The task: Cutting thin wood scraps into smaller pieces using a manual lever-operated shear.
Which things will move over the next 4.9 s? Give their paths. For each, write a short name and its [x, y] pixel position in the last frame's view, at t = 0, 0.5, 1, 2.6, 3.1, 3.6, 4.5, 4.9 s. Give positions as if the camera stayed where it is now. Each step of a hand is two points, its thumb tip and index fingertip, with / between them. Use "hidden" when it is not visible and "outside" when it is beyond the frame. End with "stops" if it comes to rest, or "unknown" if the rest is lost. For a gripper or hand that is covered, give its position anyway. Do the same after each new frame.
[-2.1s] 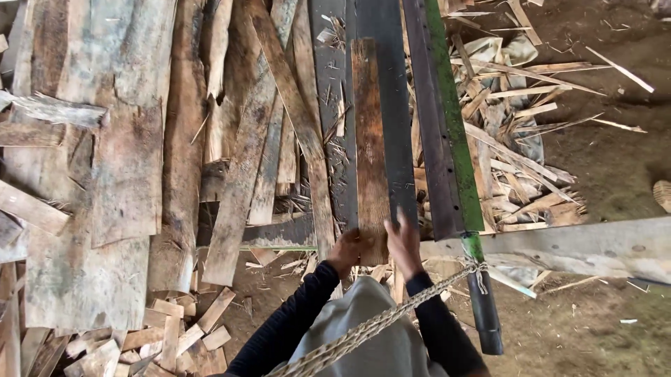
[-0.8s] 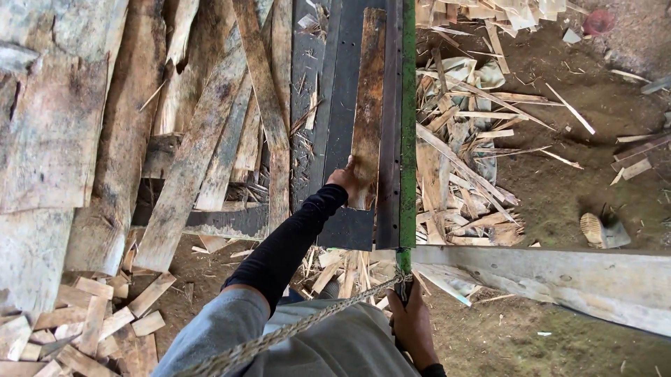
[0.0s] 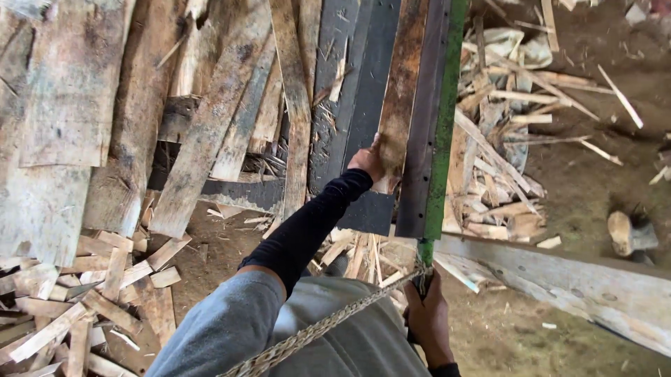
green shear lever with blade: [432, 131] [428, 132] [424, 118] hidden hidden [448, 106] [464, 117] [469, 134]
orange-brown wood strip with blackened end: [287, 47] [287, 47] [287, 47] [287, 47] outside [271, 32] [275, 106] [238, 139]
left hand: [377, 167]/[372, 132] [377, 167]/[372, 131] [385, 158]/[377, 129] [159, 157]/[139, 139] [309, 116]/[294, 110] [322, 182]/[328, 179] [315, 152]/[315, 148] [314, 153]/[308, 145]
right hand: [408, 283]/[424, 266] [408, 286]/[421, 281] [385, 266]/[398, 257] unknown

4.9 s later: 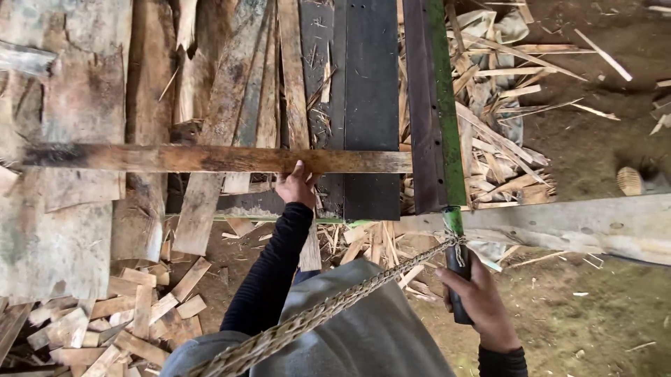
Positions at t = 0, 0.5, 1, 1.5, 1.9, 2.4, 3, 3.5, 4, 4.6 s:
green shear lever with blade: [433, 115] [429, 118] [423, 116] [408, 104] [406, 105] [407, 110] [429, 119] [419, 124] [411, 108] [385, 69]
orange-brown wood strip with blackened end: [220, 159] [242, 152] [287, 114] [318, 114] [314, 113] [278, 155] [283, 161] [284, 151] [292, 135] [270, 141]
left hand: [299, 163]/[292, 157] [320, 160]/[309, 157] [301, 182]/[302, 172] [291, 210]/[270, 180] [269, 201]/[267, 189] [224, 211]/[228, 203] [251, 161]/[253, 155] [265, 151]/[260, 149] [257, 190]/[251, 180] [278, 223]/[280, 219]
right hand: [446, 267]/[446, 257] [430, 266]/[443, 254] [429, 276]/[440, 271] [417, 268]/[431, 267] [417, 270]/[430, 267] [417, 269]/[431, 266] [438, 273]/[453, 265] [412, 266]/[424, 257] [424, 272]/[437, 271] [418, 254]/[426, 240]

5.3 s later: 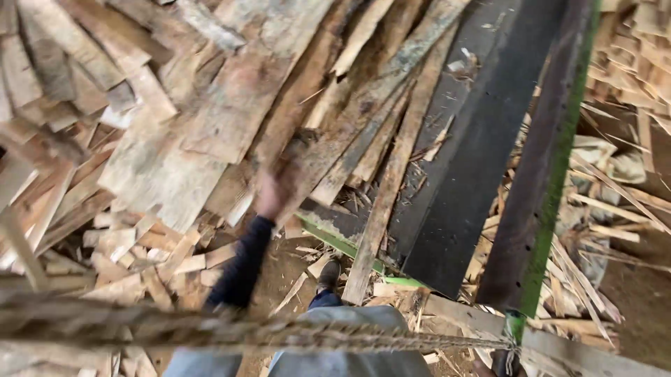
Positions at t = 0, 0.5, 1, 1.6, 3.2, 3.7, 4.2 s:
green shear lever with blade: [543, 173] [536, 182] [537, 183] [537, 190] hidden hidden [543, 183]
long grey-green mottled wood strip: [362, 110] [362, 110] [362, 110] [390, 101] [399, 136] [171, 60] [180, 26]
left hand: [297, 180]/[294, 162] [374, 252]/[369, 243] [371, 238]/[366, 222] [300, 206]/[297, 185] [373, 254]/[376, 228] [184, 138]/[184, 123] [381, 244]/[371, 211]
right hand: [475, 356]/[485, 348] [473, 369]/[484, 364] [469, 369]/[489, 360] [475, 368]/[487, 367] unknown

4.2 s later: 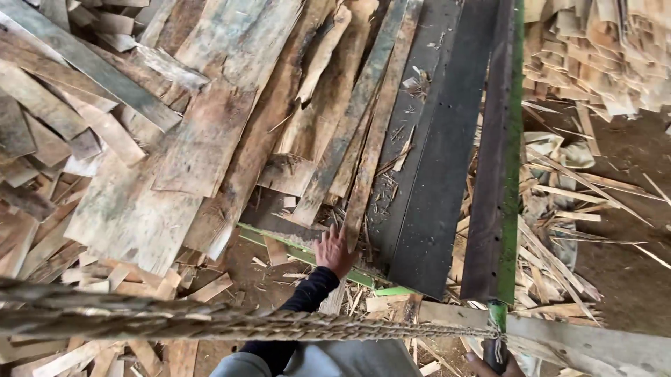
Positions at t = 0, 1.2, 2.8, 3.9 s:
green shear lever with blade: [498, 168] [499, 167] [476, 172] [503, 158]
long narrow tan wood strip: [371, 152] [388, 165] outside hidden
narrow blue-grey wood strip: [354, 110] [354, 110] hidden [378, 69]
left hand: [360, 251]/[345, 221] [389, 182]/[381, 178] outside [322, 193]/[318, 177]
right hand: [474, 355]/[487, 346] [473, 357]/[486, 350] [494, 278]/[501, 275] [468, 335]/[485, 331]

